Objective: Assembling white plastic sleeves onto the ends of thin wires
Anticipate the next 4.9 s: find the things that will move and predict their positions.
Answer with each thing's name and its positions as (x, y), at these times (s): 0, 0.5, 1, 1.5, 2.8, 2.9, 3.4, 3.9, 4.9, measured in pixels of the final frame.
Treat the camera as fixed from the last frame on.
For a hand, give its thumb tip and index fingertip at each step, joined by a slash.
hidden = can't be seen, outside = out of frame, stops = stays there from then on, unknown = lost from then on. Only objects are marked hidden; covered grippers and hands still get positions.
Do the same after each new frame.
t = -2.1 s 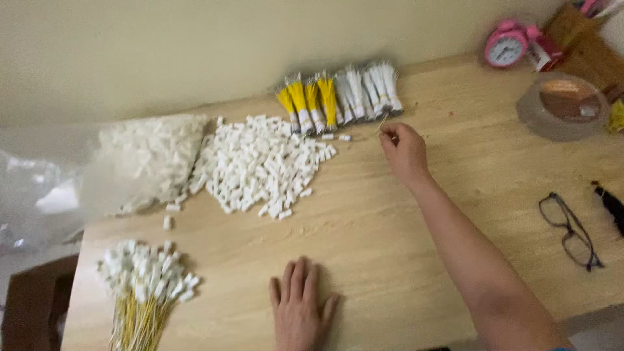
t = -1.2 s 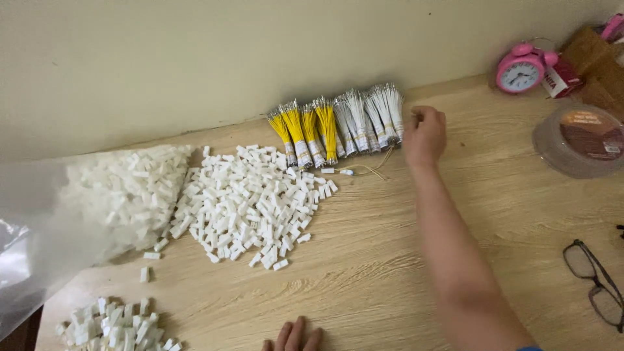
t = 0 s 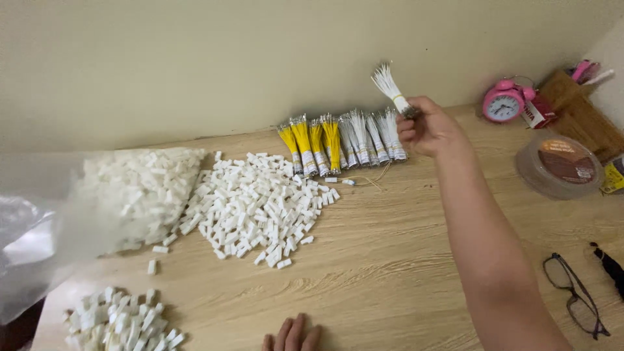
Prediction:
bundle of white wires: (395, 93) (354, 306) (343, 306) (345, 311) (338, 347) (317, 327) (349, 347) (353, 306) (325, 313)
yellow rubber band: (398, 98) (359, 318) (345, 315) (352, 322) (361, 309) (357, 334) (381, 266) hidden hidden
left hand: (319, 333)/(318, 326) (347, 311)/(358, 284) (359, 336)/(349, 304) (347, 333)/(360, 320) outside/(350, 340) (304, 333)/(330, 320) outside (348, 321)/(347, 299) (293, 347)/(279, 318)
right hand: (404, 104)/(405, 108) (378, 313)/(380, 323) (355, 325)/(356, 321) (364, 328)/(371, 332) (364, 314)/(362, 312) (360, 335)/(356, 336) (382, 270)/(382, 272) (521, 212)/(520, 210) (319, 346)/(311, 297)

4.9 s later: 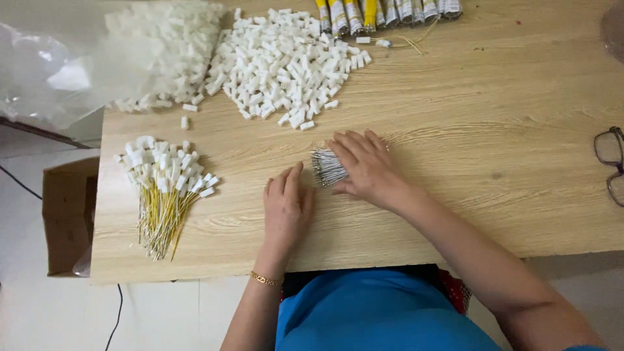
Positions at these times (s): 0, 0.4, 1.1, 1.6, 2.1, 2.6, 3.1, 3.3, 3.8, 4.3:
bundle of white wires: (343, 162) (376, 160) (467, 118) (466, 118) (457, 120) (472, 129) stops
small bunch of white wires: hidden hidden hidden hidden (445, 112) (484, 88) (488, 86) (493, 84) (561, 72) (571, 59)
handful of white plastic sleeves: (337, 60) (337, 60) (341, 55) (335, 63) (301, 132) (293, 143) stops
left hand: (311, 190)/(300, 163) (298, 171)/(291, 144) (365, 75)/(368, 59) (368, 65)/(364, 64) (330, 118)/(330, 117) (327, 128)/(326, 123) (453, 154)/(459, 119) (473, 163)/(476, 115) (473, 166)/(474, 117) (473, 166)/(475, 120)
right hand: (335, 190)/(330, 146) (361, 171)/(355, 158) (447, 127)/(456, 105) (445, 127)/(450, 108) (450, 124)/(456, 113) (492, 98)/(491, 94) (491, 92)/(489, 86) (502, 91)/(495, 88) (558, 80)/(545, 81) (573, 62)/(551, 70)

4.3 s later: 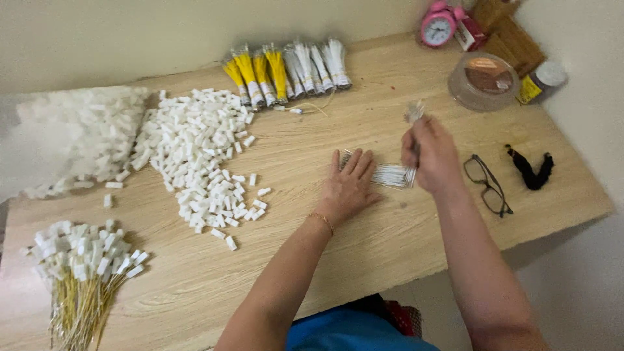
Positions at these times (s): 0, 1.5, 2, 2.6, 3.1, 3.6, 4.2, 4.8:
small bunch of white wires: (416, 115) (308, 203) (313, 202) (317, 201) (303, 218) (295, 221) (316, 197) (307, 208)
white plastic sleeve: hidden hidden hidden (281, 206) (277, 227) (275, 228) (269, 244) (261, 247)
left hand: (382, 200)/(374, 163) (283, 212)/(290, 217) (265, 195)/(258, 184) (289, 215)/(281, 203) (280, 234)/(276, 222) (279, 232)/(274, 222) (274, 249)/(269, 241) (231, 241)/(224, 237)
right hand: (417, 117)/(408, 123) (298, 209)/(305, 212) (304, 205)/(311, 215) (303, 209)/(308, 209) (290, 229)/(296, 223) (288, 227)/(290, 225) (307, 200)/(302, 204) (296, 216)/(299, 220)

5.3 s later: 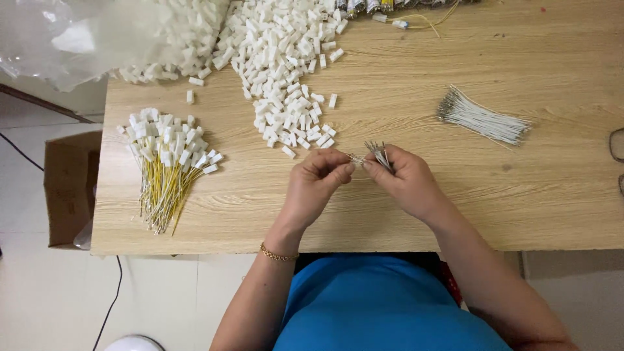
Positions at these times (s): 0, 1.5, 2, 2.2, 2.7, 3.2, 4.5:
small bunch of white wires: (380, 155) (382, 158) (380, 163) (380, 163) (374, 166) (368, 163) (388, 146)
white plastic sleeve: hidden (344, 163) (344, 164) (344, 165) (348, 170) (347, 169) (338, 152)
left hand: (351, 167)/(348, 157) (341, 164)/(341, 151) (347, 170)/(342, 154) (348, 172)/(341, 152) (350, 177)/(346, 159) (351, 174)/(346, 157) (287, 153)/(282, 145)
right hand: (366, 162)/(366, 164) (369, 165)/(374, 167) (366, 172)/(374, 169) (368, 171)/(375, 169) (366, 173)/(369, 170) (362, 172)/(363, 169) (374, 151)/(375, 168)

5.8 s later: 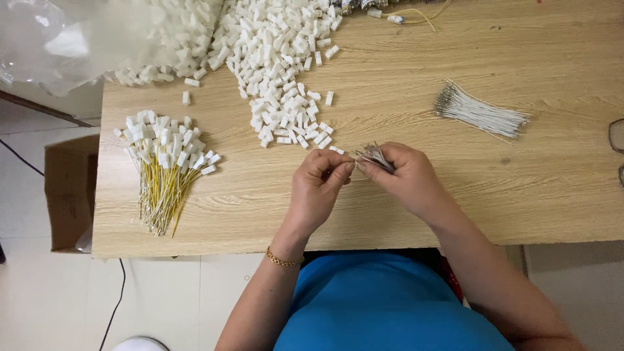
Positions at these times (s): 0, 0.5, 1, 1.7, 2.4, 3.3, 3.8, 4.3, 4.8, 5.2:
small bunch of white wires: (377, 157) (379, 156) (379, 153) (379, 160) (371, 161) (402, 135) (399, 138) (377, 147) (368, 151) (373, 158)
white plastic sleeve: hidden hidden (348, 161) (351, 165) (347, 167) hidden hidden (336, 180) stops
white plastic sleeve: hidden hidden hidden hidden hidden hidden (324, 144) (328, 145) (331, 150) (333, 154)
thin white wire: hidden hidden (362, 160) (362, 165) (357, 167) (380, 167) (371, 174) (363, 181) hidden hidden
left hand: (351, 164)/(352, 161) (344, 165)/(346, 156) (341, 166)/(344, 153) (345, 169)/(345, 158) (344, 169)/(346, 160) (349, 157)/(356, 158) (345, 181)/(347, 181) (325, 149)/(325, 145) (347, 161)/(346, 149) (345, 162)/(347, 157)
right hand: (361, 167)/(367, 167) (363, 160)/(366, 158) (370, 155)/(369, 156) (367, 163)/(371, 162) (364, 168)/(366, 166) (390, 132)/(394, 145) (392, 138)/(393, 149) (370, 149)/(372, 166) (361, 156)/(366, 171) (354, 163)/(359, 163)

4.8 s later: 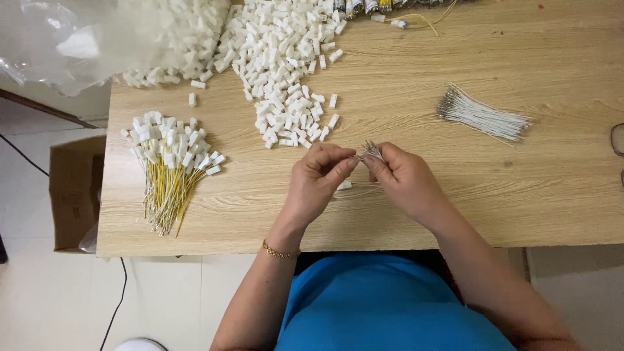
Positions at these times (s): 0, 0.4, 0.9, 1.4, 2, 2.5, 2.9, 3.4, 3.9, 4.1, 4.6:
small bunch of white wires: (373, 152) (378, 159) (385, 157) (376, 161) (376, 160) (365, 169) (431, 124) (398, 145) (381, 152) (373, 159) (374, 160)
white plastic sleeve: (336, 151) (338, 154) (342, 160) (343, 163) (345, 165) (348, 168) (341, 169) (343, 167) (343, 167) hidden hidden
thin white wire: hidden hidden (364, 162) (359, 165) (361, 167) (359, 173) (383, 165) (373, 168) hidden hidden hidden
left hand: (352, 161)/(352, 150) (350, 162)/(352, 158) (343, 166)/(339, 153) (343, 168)/(339, 154) (343, 169)/(340, 159) (347, 172)/(343, 163) (343, 173)/(345, 163) (331, 137)/(325, 131) (333, 149)/(336, 136) (332, 148)/(334, 143) (333, 150)/(334, 151)
right hand: (366, 157)/(371, 172) (359, 164)/(365, 163) (369, 162)/(370, 160) (365, 166)/(368, 164) (369, 168)/(372, 164) (363, 175)/(361, 171) (419, 123)/(410, 124) (381, 144)/(380, 147) (364, 159)/(364, 156) (359, 162)/(367, 160) (360, 162)/(368, 162)

